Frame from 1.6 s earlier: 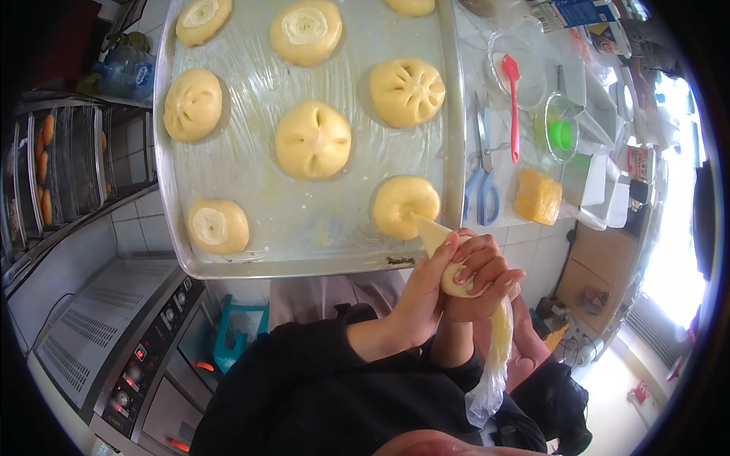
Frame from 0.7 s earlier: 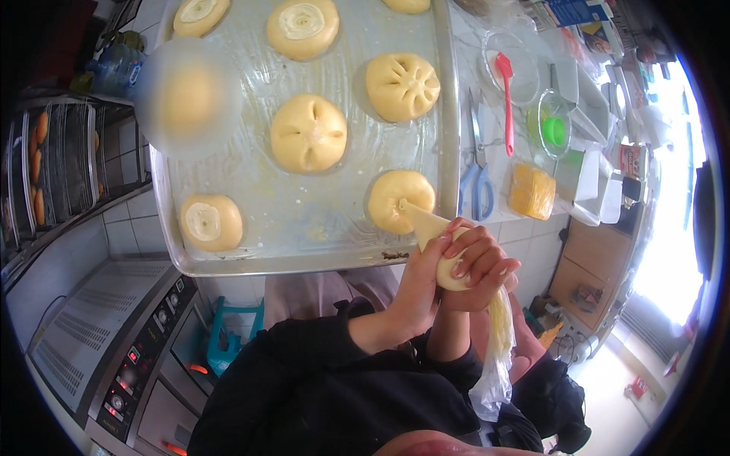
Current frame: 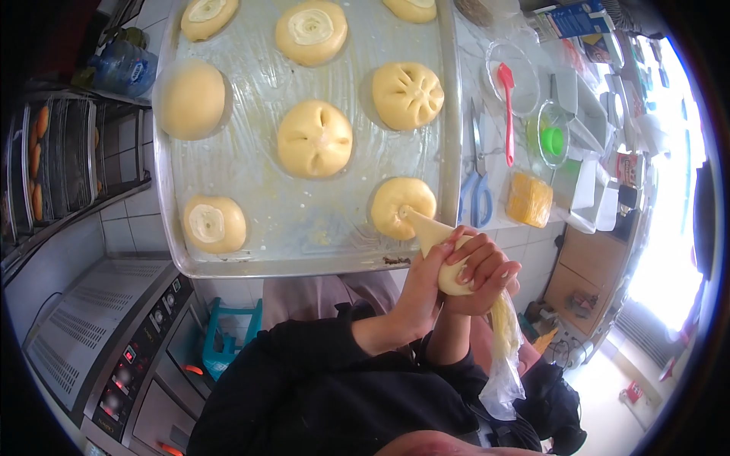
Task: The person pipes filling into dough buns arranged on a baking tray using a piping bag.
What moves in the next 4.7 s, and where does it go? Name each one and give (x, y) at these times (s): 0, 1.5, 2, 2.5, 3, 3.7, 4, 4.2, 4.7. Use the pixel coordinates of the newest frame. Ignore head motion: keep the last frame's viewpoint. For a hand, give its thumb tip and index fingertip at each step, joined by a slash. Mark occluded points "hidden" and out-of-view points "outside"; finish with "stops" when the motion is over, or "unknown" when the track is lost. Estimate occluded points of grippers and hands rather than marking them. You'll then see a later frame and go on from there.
left hand: (445, 244)/(465, 237) (454, 250)/(473, 248) (451, 250)/(465, 249) (449, 256)/(464, 250) (452, 255)/(467, 253) (456, 253)/(473, 255) (447, 260)/(462, 258) (447, 255)/(460, 251) (455, 253)/(471, 257)

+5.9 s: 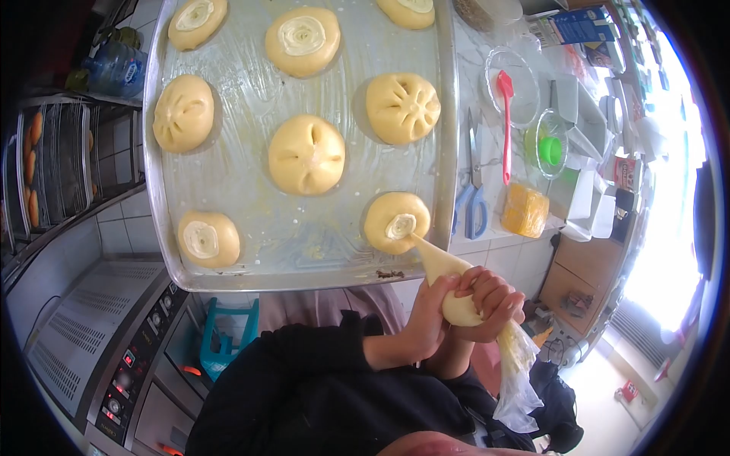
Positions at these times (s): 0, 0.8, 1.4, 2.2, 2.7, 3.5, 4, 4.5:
clear piping bag of cream filling: (469, 310) (466, 301) (468, 317) (468, 303) (475, 311) (462, 318) (505, 336) (536, 229)
left hand: (447, 276)/(463, 278) (444, 265)/(460, 265) (447, 283)/(462, 285) (447, 266)/(460, 264) (457, 278)/(467, 276) (435, 282)/(446, 276) (501, 308)/(496, 264) (512, 237)/(504, 198)
right hand: (518, 297)/(485, 313) (520, 289)/(486, 306) (517, 303)/(483, 319) (520, 290)/(491, 305) (521, 300)/(496, 314) (507, 305)/(483, 316) (523, 346)/(527, 320) (531, 253)/(534, 236)

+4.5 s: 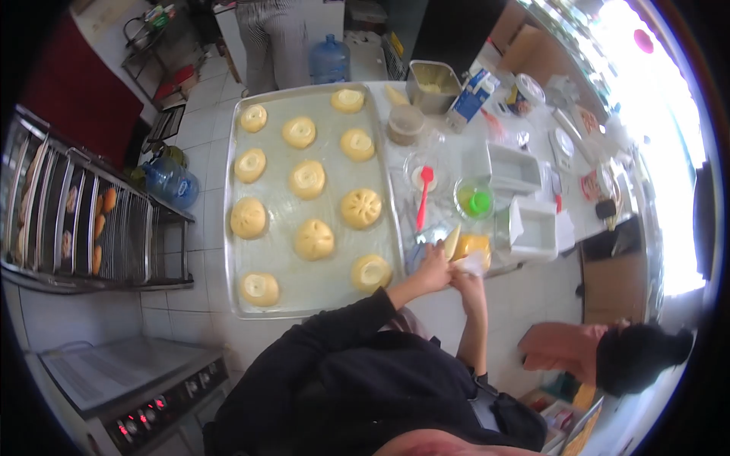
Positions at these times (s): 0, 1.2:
clear piping bag of cream filling: (456, 251) (477, 225)
left hand: (452, 267)/(439, 244) (385, 250)/(373, 233)
right hand: (455, 265)/(459, 257) (507, 130)/(509, 117)

